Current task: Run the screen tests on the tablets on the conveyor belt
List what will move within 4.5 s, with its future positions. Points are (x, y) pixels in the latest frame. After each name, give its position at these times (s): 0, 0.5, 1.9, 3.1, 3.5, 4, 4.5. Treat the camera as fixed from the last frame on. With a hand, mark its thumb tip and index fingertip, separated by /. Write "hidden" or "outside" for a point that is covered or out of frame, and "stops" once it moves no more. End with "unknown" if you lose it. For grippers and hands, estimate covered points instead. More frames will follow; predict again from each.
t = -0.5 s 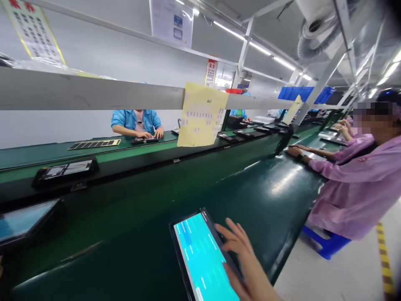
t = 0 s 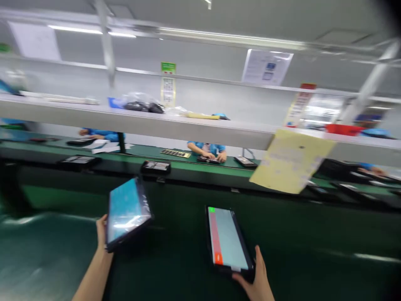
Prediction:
black touchscreen tablet: (228, 240) (273, 216) stops
black touchscreen tablet with 3+32 sticker: (128, 212) (190, 294) (208, 300) outside stops
left hand: (106, 212)/(115, 216) (165, 272)/(163, 265) (187, 246)/(178, 235) (184, 232)/(186, 229) (186, 234)/(188, 231) (186, 238)/(183, 225) (187, 238)/(183, 226)
right hand: (239, 266)/(259, 247) (212, 277)/(222, 250) (230, 264)/(223, 254) (222, 294)/(227, 253) (221, 299)/(207, 280) (226, 277)/(227, 256) (212, 300)/(225, 255)

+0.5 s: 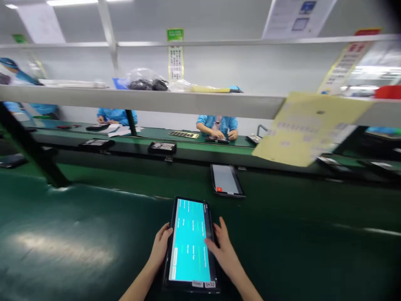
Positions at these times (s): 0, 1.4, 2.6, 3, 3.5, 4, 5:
black touchscreen tablet with 3+32 sticker: (191, 244) (205, 249) (204, 252) (206, 255) stops
left hand: (171, 227)/(170, 223) (189, 210)/(183, 203) (187, 199)/(190, 198) (188, 201)/(191, 200) (188, 204)/(187, 195) (189, 204)/(188, 196) (179, 209)/(180, 200)
right hand: (210, 234)/(222, 217) (227, 226)/(223, 219) (217, 246)/(225, 218) (215, 249)/(204, 235) (222, 235)/(225, 221) (209, 249)/(224, 220) (212, 231)/(230, 217)

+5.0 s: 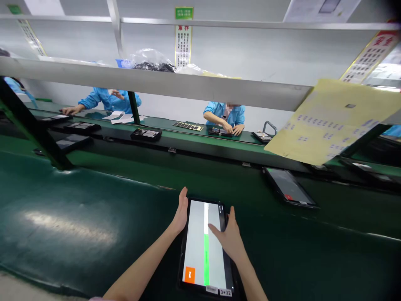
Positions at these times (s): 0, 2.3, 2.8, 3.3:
black touchscreen tablet with 3+32 sticker: (206, 247) (239, 270) outside (260, 298)
left hand: (182, 199)/(182, 191) (201, 267)/(202, 250) (179, 245)/(177, 230) (210, 271)/(237, 290)
right hand: (213, 223)/(232, 211) (270, 281)/(261, 281) outside/(283, 281) (295, 288)/(291, 281)

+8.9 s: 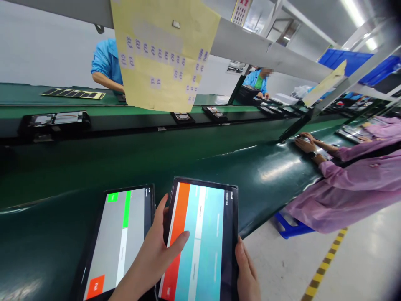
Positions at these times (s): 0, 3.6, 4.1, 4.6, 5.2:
black touchscreen tablet: (199, 244) (209, 236) (214, 226) (217, 221) (206, 212)
left hand: (185, 223)/(164, 198) (200, 256)/(170, 206) (100, 251)/(114, 227) (69, 252)/(80, 235) (93, 213)/(99, 200)

